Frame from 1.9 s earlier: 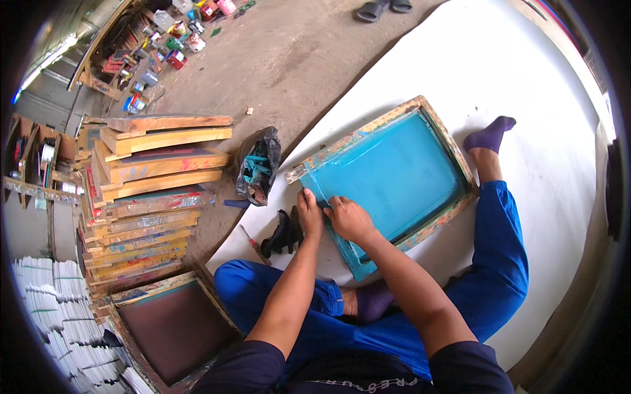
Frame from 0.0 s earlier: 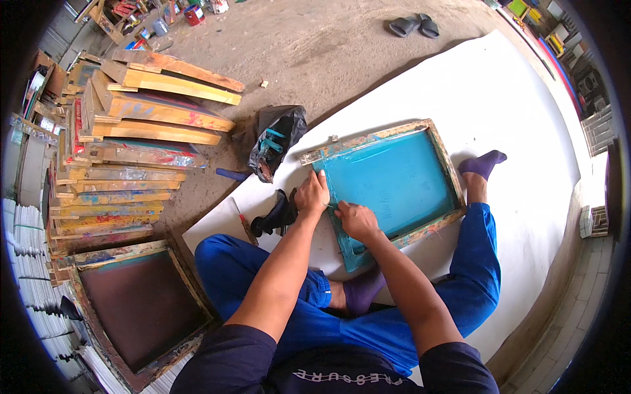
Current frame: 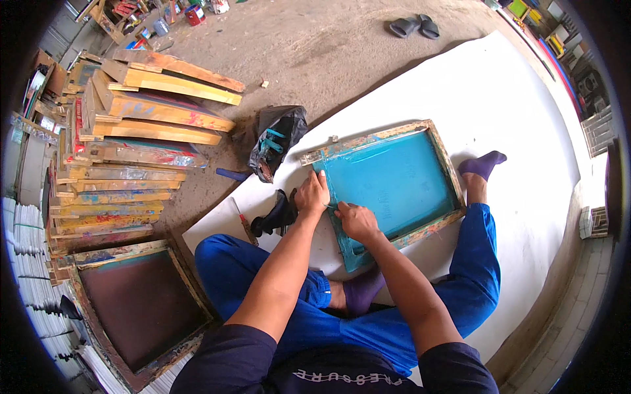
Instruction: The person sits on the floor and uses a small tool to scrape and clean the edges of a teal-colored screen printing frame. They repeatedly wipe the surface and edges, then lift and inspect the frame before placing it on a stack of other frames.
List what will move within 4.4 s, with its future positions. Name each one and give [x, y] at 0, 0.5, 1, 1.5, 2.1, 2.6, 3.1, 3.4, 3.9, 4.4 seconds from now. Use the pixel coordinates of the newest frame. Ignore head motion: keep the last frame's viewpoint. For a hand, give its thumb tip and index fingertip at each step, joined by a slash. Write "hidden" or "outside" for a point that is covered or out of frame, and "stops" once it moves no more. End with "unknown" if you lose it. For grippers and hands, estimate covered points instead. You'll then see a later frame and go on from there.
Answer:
teal strip of tape: [332, 205] [335, 205] [326, 226] [329, 213] [362, 217] [274, 150] [273, 131] hidden hidden hidden
clear teal-stained strip of tape: hidden hidden hidden hidden hidden hidden hidden [369, 149] [343, 158] [344, 161]
left hand: [322, 171]/[315, 178] [321, 169]/[315, 175] [322, 168]/[315, 174] [322, 168]/[315, 174] [324, 173]/[313, 187] [267, 166]/[243, 155] [268, 164]/[257, 165] [322, 189]/[319, 181] [332, 203]/[329, 181] [333, 205]/[328, 178]
right hand: [339, 213]/[343, 208] [338, 213]/[347, 212] [340, 230]/[341, 225] [339, 224]/[348, 224] [361, 224]/[362, 225] [291, 169]/[286, 178] [310, 158]/[315, 160] [333, 154]/[337, 166] [329, 158]/[335, 163] [340, 163]/[346, 166]

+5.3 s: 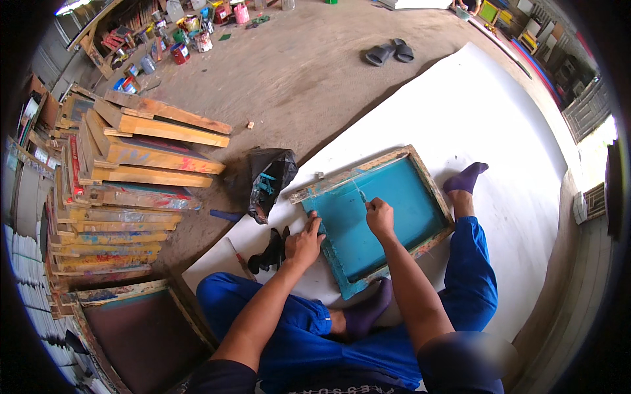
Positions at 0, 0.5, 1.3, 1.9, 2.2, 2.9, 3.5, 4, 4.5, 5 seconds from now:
clear teal-stained strip of tape: [361, 194] [387, 194] [370, 247] [335, 258] [330, 256] [299, 235] [273, 192] [265, 194] hidden hidden
small metal blade: hidden hidden hidden hidden hidden hidden [290, 195] [304, 204] [319, 214] [314, 253]
left hand: [322, 236]/[317, 219] [320, 233]/[314, 216] [364, 245]/[365, 236] [326, 243]/[325, 242] [320, 252]/[329, 249] [296, 235]/[296, 234] [272, 215]/[271, 210] [270, 219]/[266, 206] [283, 219]/[281, 211] [323, 254]/[313, 250]
right hand: [367, 203]/[370, 206] [397, 209]/[399, 213] [379, 254]/[380, 252] [343, 265]/[342, 250] [336, 251]/[336, 244] [315, 232]/[306, 234] [278, 194]/[280, 191] [263, 200]/[264, 193] [311, 216]/[310, 207] [360, 273]/[365, 270]

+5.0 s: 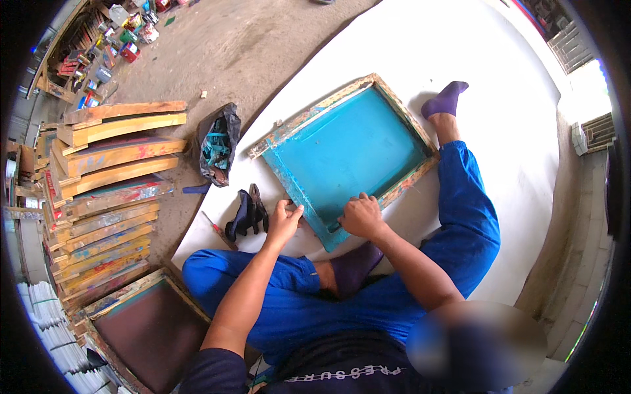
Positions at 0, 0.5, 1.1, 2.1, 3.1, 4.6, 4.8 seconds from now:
left hand: [302, 206]/[292, 203] [311, 213]/[294, 202] [312, 217]/[292, 203] [318, 227]/[317, 223] [315, 226]/[317, 220] [273, 184]/[277, 184] [298, 197]/[292, 203]
right hand: [345, 220]/[351, 215] [336, 225]/[339, 221] [349, 182]/[355, 181] [349, 197]/[348, 192] [338, 218]/[333, 216] [295, 174]/[301, 172] [331, 210]/[336, 208]

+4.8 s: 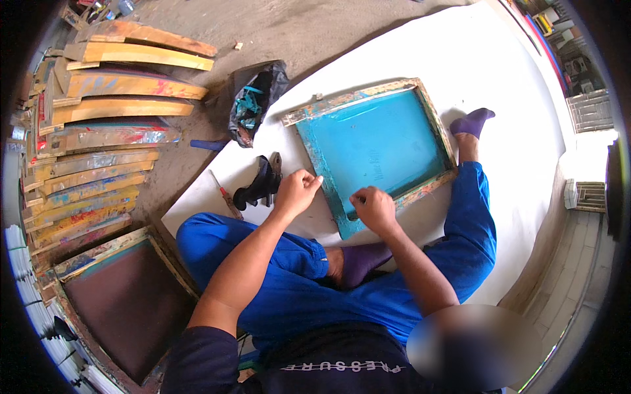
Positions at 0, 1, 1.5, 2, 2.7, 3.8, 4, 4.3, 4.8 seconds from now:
teal screen printing frame: [375, 151] [375, 151] [375, 151] [375, 151] [373, 147] [381, 107] [384, 107] [377, 104] [347, 112]
left hand: [321, 177]/[310, 181] [316, 189]/[309, 195] [317, 188]/[307, 198] [318, 189]/[309, 197] [325, 183]/[313, 190] [343, 139]/[318, 112] [343, 145]/[318, 117] [328, 130]/[309, 104] [287, 143]/[285, 131]
right hand: [350, 197]/[354, 197] [344, 217]/[341, 212] [344, 215]/[345, 214] [344, 216]/[344, 213] [371, 203]/[369, 201] [392, 183]/[396, 180] [385, 188]/[388, 185] [410, 172]/[413, 166] [401, 168]/[415, 162]

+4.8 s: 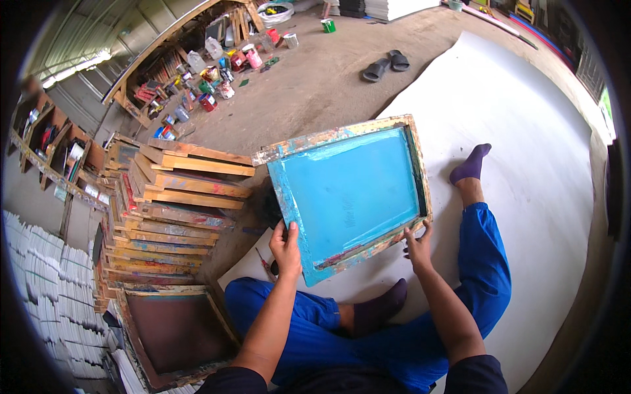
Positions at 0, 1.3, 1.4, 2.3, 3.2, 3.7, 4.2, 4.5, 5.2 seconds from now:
teal screen printing frame: [349, 195] [364, 206] [363, 206] [373, 199] [374, 200] [376, 216] stops
left hand: [292, 222]/[293, 215] [305, 232]/[308, 228] [304, 230]/[308, 226] [325, 170]/[316, 172] [345, 226]/[338, 214] [335, 224]/[332, 218] [331, 229]/[327, 221] [331, 234]/[328, 223] [329, 233]/[326, 229]
right hand: [405, 231]/[423, 223] [413, 238]/[421, 231] [413, 238]/[419, 232] [381, 265]/[392, 260] [357, 240]/[369, 233] [419, 233]/[432, 230] [384, 241]/[385, 228] [354, 227]/[348, 219] [351, 225]/[349, 218]

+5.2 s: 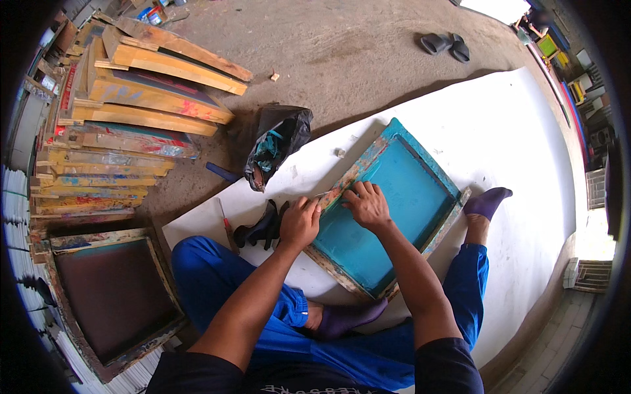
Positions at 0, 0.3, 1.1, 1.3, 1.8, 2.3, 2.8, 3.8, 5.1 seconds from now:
right hand: [346, 205]/[348, 196] [348, 206]/[347, 196] [344, 209]/[344, 196] [342, 208]/[344, 196] [345, 212]/[342, 199] [340, 209]/[342, 197] [341, 208]/[341, 197] [343, 207]/[340, 202] [343, 216]/[336, 208]

